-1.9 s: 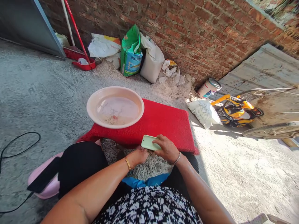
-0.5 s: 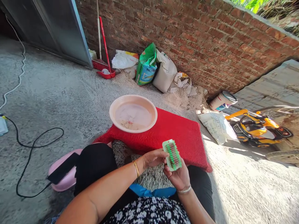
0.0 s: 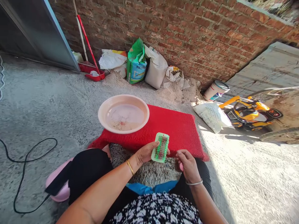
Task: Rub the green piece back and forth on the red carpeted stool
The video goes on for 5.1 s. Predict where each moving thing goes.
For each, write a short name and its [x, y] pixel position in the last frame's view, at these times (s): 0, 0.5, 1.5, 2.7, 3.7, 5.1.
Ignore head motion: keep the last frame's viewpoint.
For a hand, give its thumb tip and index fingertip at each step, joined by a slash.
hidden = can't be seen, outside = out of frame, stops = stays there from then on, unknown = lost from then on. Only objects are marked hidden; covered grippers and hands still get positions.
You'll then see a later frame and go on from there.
light green scrub brush: [160, 147] [164, 155] [165, 157] [165, 159] [163, 156] [161, 159]
left hand: [159, 143]/[168, 149] [163, 143]/[172, 160] [165, 148]/[171, 162] [166, 151]/[169, 163] [162, 144]/[171, 160] [160, 147]/[168, 162]
right hand: [177, 152]/[176, 154] [175, 150]/[174, 149] [179, 153]/[176, 154] [175, 155]/[173, 158] [176, 153]/[173, 154] [172, 155]/[172, 157]

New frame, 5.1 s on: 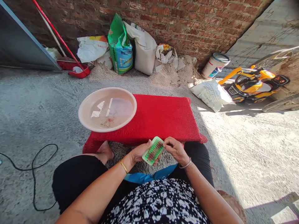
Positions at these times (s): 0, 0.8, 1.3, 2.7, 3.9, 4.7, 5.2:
light green scrub brush: [153, 151] [158, 148] [162, 155] [160, 154] [151, 150] [154, 152] [156, 151]
left hand: [151, 139]/[161, 152] [155, 138]/[164, 148] [159, 145]/[169, 155] [156, 145]/[164, 152] [146, 141]/[156, 147] [153, 143]/[157, 147] [152, 141]/[160, 147]

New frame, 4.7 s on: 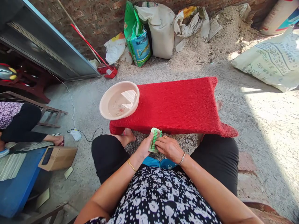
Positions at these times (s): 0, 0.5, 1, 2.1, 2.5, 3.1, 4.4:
light green scrub brush: [155, 140] [156, 139] [137, 122] [136, 119] [148, 114] [148, 107] [166, 104]
left hand: [153, 132]/[160, 136] [152, 130]/[162, 136] [141, 125]/[136, 117] [142, 122]/[139, 116] [152, 119]/[149, 113] [153, 112]/[150, 108] [165, 108]/[163, 104]
right hand: [156, 146]/[156, 146] [163, 138]/[163, 142] [190, 116]/[192, 120] [188, 119]/[190, 120] [189, 119]/[190, 120] [189, 116]/[191, 117] [190, 110]/[192, 111]

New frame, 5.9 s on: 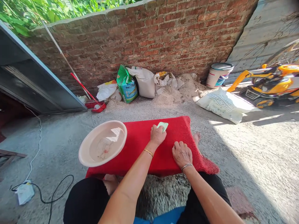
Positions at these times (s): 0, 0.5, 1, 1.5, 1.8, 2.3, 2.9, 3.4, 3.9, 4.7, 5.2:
light green scrub brush: [162, 128] [169, 129] [154, 139] [154, 139] [154, 139] [138, 138] [139, 135] [136, 140] [156, 147] [140, 155] [141, 153]
left hand: [163, 132]/[161, 128] [172, 133]/[170, 128] [126, 132]/[127, 131] [127, 129]/[126, 134] [151, 133]/[150, 134] [143, 141]/[138, 137] [143, 138]/[138, 134] [141, 144]/[136, 139] [156, 150]/[157, 149] [135, 154]/[139, 154] [139, 159]/[142, 151]

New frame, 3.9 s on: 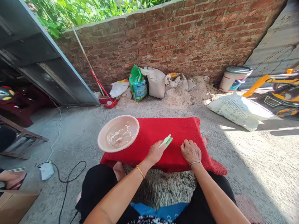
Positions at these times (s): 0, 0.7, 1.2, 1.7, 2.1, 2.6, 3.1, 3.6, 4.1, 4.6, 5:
light green scrub brush: [166, 142] [150, 147] [151, 146] [152, 146] [152, 145] [166, 143] [188, 145] [163, 140] [170, 139] [188, 141] [157, 146]
left hand: [166, 145]/[167, 144] [147, 146]/[149, 146] [150, 150]/[152, 144] [144, 160]/[146, 149] [140, 160]/[142, 150] [140, 159]/[143, 149] [140, 159]/[143, 150] [139, 158]/[142, 149] stops

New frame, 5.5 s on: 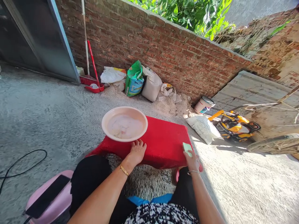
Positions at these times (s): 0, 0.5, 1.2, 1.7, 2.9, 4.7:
light green scrub brush: [188, 150] [148, 150] [148, 146] [178, 149] [155, 144] hidden
left hand: [142, 153]/[145, 144] [135, 151]/[138, 144] [131, 148]/[133, 148] [144, 153]/[145, 146] [145, 157]/[146, 141] unknown
right hand: [183, 151]/[187, 150] [148, 157]/[149, 151] [148, 152]/[149, 147] [174, 151]/[177, 150] [154, 150]/[156, 145] unknown

